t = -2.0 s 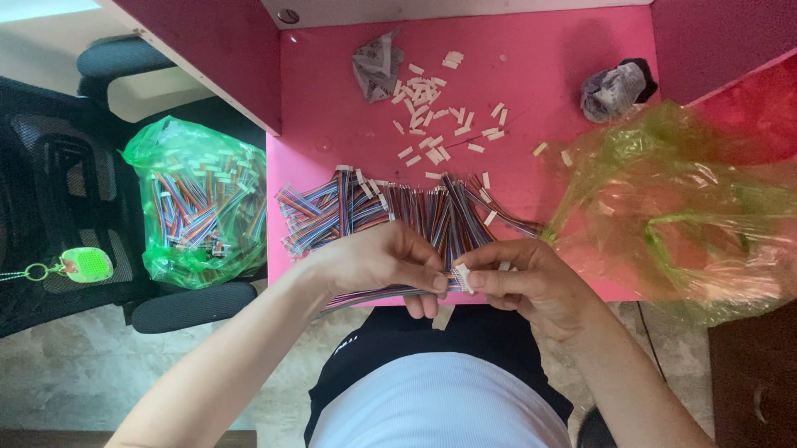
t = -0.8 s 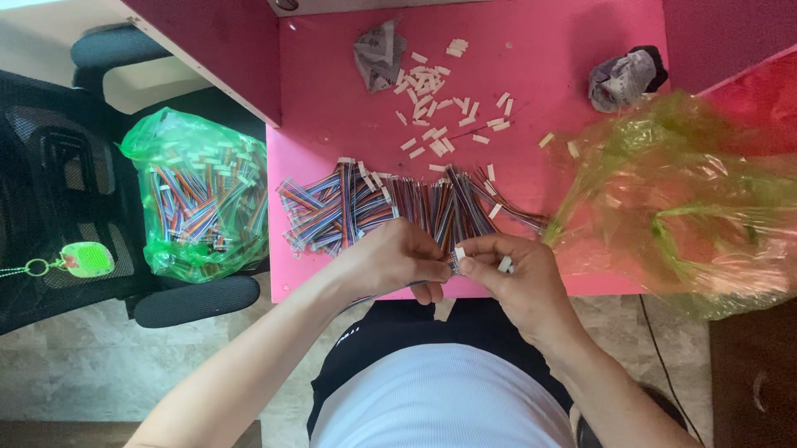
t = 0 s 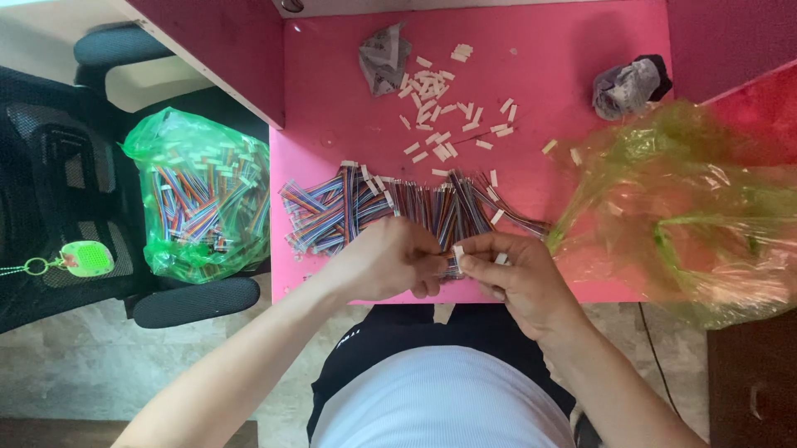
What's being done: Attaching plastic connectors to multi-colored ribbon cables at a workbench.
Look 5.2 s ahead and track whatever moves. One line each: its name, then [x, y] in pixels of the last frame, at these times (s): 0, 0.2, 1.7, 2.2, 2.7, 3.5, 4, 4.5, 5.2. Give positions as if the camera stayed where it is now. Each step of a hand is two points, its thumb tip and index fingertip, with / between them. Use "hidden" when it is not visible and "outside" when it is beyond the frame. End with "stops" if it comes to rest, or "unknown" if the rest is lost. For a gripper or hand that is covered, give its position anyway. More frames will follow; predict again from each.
multi-colored ribbon cable: [396, 276] [399, 276] [385, 248] hidden hidden hidden hidden hidden hidden
multi-colored ribbon cable: hidden hidden hidden [443, 232] [455, 216] [428, 232] [431, 300] [426, 302] [424, 302]
left hand: [443, 265]/[433, 281] [443, 265]/[440, 279] [443, 259]/[443, 246] [407, 237]/[404, 228] [443, 234]/[446, 247] [417, 180]/[434, 183] [470, 255]/[477, 262] [469, 260]/[471, 268] [465, 250]/[476, 258]
right hand: [466, 262]/[459, 254] [462, 268]/[456, 258] [467, 241]/[460, 240] [427, 265]/[441, 271] [477, 246]/[460, 270] [451, 287]/[443, 296] [486, 222]/[486, 255] [484, 227]/[464, 247] [483, 226]/[461, 236]

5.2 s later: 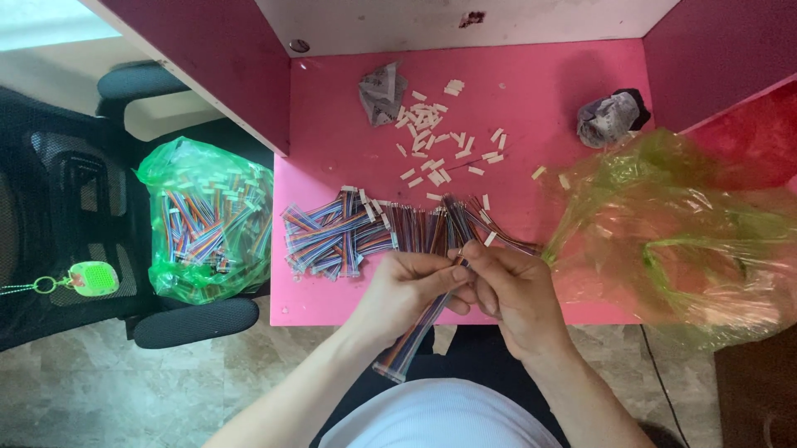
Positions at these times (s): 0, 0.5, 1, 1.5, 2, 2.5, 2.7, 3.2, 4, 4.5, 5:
multi-colored ribbon cable: [421, 322] [405, 320] [401, 325] [395, 316] [397, 315] [399, 310] [398, 310] [399, 308] [410, 280] [405, 290] [338, 239]
white plastic connector: hidden [459, 275] [467, 293] [468, 290] [467, 287] [469, 286] [465, 285] [462, 275] [467, 273] [458, 273] [410, 240]
left hand: [460, 271]/[471, 280] [446, 284]/[455, 295] [452, 297]/[458, 311] [446, 299]/[449, 313] [449, 298]/[448, 310] [449, 296]/[448, 310] [452, 301]/[447, 312] [450, 292]/[443, 303] [452, 284]/[439, 295] [447, 281]/[445, 297] [352, 214]/[338, 200]
right hand: [477, 248]/[456, 258] [480, 265]/[466, 254] [473, 298]/[453, 290] [485, 290]/[468, 281] [481, 288]/[467, 280] [483, 286]/[469, 278] [478, 287]/[467, 280] [466, 287]/[463, 278] [476, 276]/[470, 270] [466, 281]/[461, 277] [468, 277]/[487, 272]

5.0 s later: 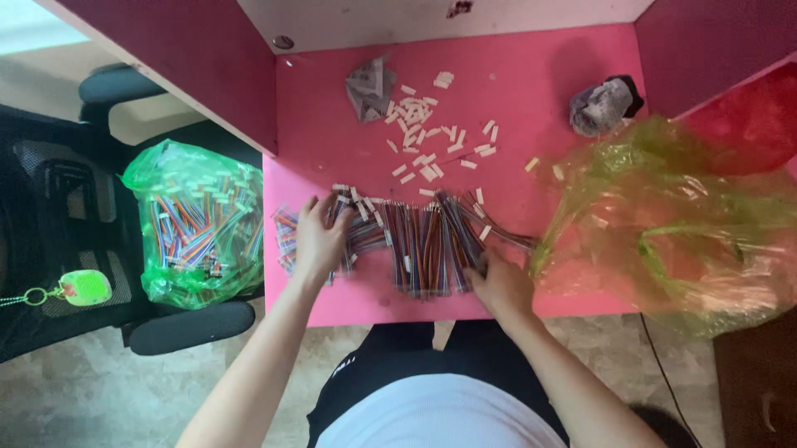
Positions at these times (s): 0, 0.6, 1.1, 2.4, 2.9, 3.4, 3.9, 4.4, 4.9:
multi-colored ribbon cable: [466, 239] [466, 206] [419, 252] [388, 303] [397, 314] [389, 311] [384, 305] stops
white plastic connector: [401, 236] [342, 198] stops
white plastic connector: hidden hidden hidden [435, 258] [450, 273] [458, 283] [459, 281] stops
left hand: [347, 211]/[332, 197] [451, 264]/[468, 265] [400, 193]/[419, 198] [414, 264]/[423, 267] [437, 285]/[446, 292] [440, 295]/[442, 306] [436, 291]/[440, 301] stops
right hand: [465, 271]/[484, 266] [461, 279]/[458, 288] [440, 314]/[448, 327] [473, 261]/[460, 248] [458, 281]/[437, 257] [472, 279]/[455, 271] [475, 279]/[457, 271] [478, 281]/[460, 270] [475, 271]/[456, 262]

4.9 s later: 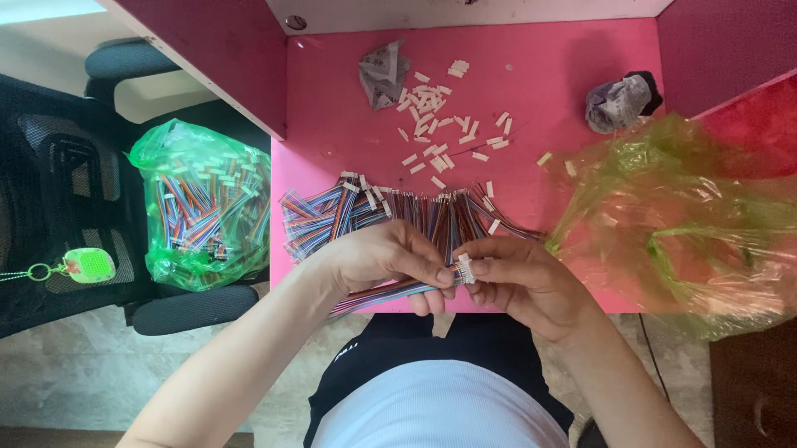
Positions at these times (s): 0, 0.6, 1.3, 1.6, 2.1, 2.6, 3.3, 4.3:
multi-colored ribbon cable: [389, 292] [387, 286] [395, 290] [395, 287] [390, 313] [391, 298] [396, 273] [399, 263]
white plastic connector: [466, 269] [463, 261] [460, 260] [467, 261] [460, 266] [465, 256] [460, 256] [459, 241]
left hand: [445, 281]/[447, 292] [447, 271]/[448, 280] [453, 278]/[450, 288] [445, 254]/[455, 270] [432, 274]/[437, 278] [442, 262]/[430, 266] [449, 265]/[442, 276] [442, 263]/[435, 265]
right hand: [482, 265]/[463, 255] [476, 262]/[464, 253] [466, 270]/[461, 263] [475, 262]/[466, 254] [471, 267]/[462, 259] [469, 265]/[464, 250] [462, 267]/[457, 257] [463, 250]/[461, 242]

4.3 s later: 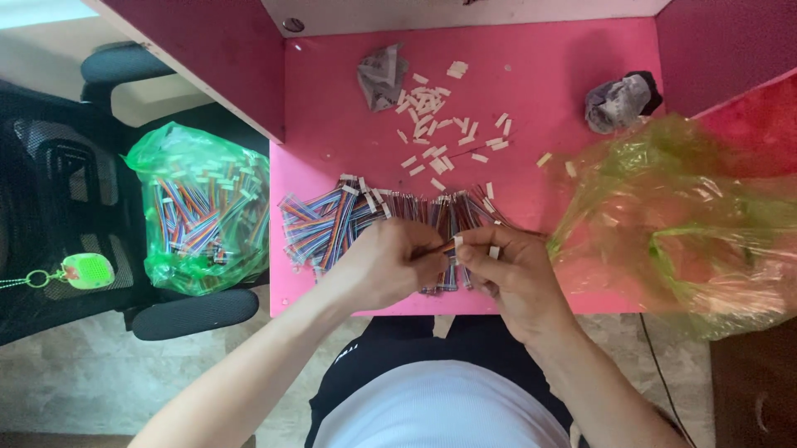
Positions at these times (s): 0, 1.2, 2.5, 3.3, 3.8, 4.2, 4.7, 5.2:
multi-colored ribbon cable: [398, 265] [334, 221] stops
multi-colored ribbon cable: hidden [441, 241] [428, 307] [426, 296] [416, 308] [408, 306] [396, 304] [395, 298]
white plastic connector: [458, 243] [356, 176] stops
white plastic connector: hidden hidden hidden hidden [467, 250] [466, 260] [474, 281] [474, 275]
left hand: [442, 264]/[435, 267] [436, 280]/[442, 270] [467, 265]/[469, 274] [457, 261]/[468, 265] [458, 262]/[468, 268] [454, 271]/[464, 276] [452, 291]/[453, 304] [455, 285]/[454, 295]
right hand: [463, 251]/[460, 243] [451, 252]/[446, 283] [480, 235]/[466, 247] [485, 233]/[467, 252] [496, 231]/[462, 245] [479, 275]/[465, 253] [491, 279]/[471, 268] [492, 274]/[472, 264]

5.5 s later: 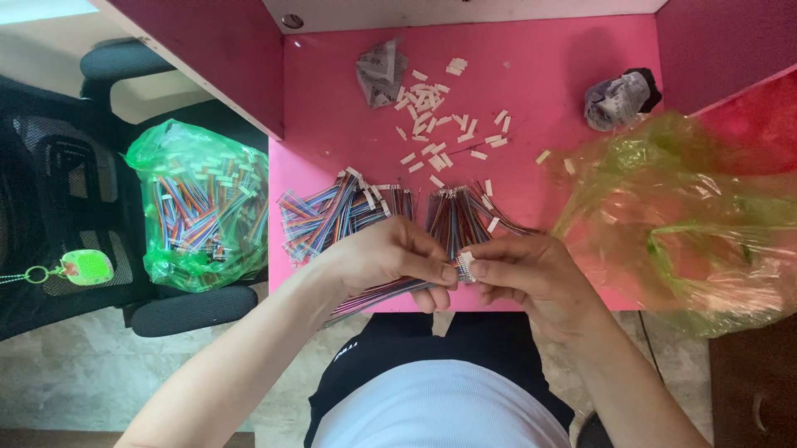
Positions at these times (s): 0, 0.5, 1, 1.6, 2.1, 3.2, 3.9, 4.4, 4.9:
multi-colored ribbon cable: [389, 291] [392, 290] [397, 280] [388, 262] [344, 298] [329, 208] stops
multi-colored ribbon cable: hidden hidden hidden hidden hidden [431, 231] [419, 215] [447, 188] [419, 204]
white plastic connector: [468, 265] [465, 257] [462, 257] [445, 246] [350, 254] [330, 154] stops
handful of white plastic connectors: [426, 97] [426, 97] [426, 97] [426, 97] [426, 97] [521, 53] [514, 107] [462, 235] [448, 275]
left hand: [452, 277]/[450, 285] [454, 274]/[454, 287] [453, 269]/[448, 280] [441, 266]/[436, 285] [348, 272]/[343, 263] [444, 275]/[424, 268] [407, 227]/[394, 211] [435, 222]/[432, 191] [401, 146]/[420, 148]
right hand: [480, 266]/[468, 257] [474, 264]/[468, 255] [468, 270]/[463, 260] [458, 257]/[451, 251] [478, 239]/[523, 200] [510, 55]/[505, 49] [518, 100]/[503, 93] [453, 227]/[457, 251] [436, 269]/[448, 298]

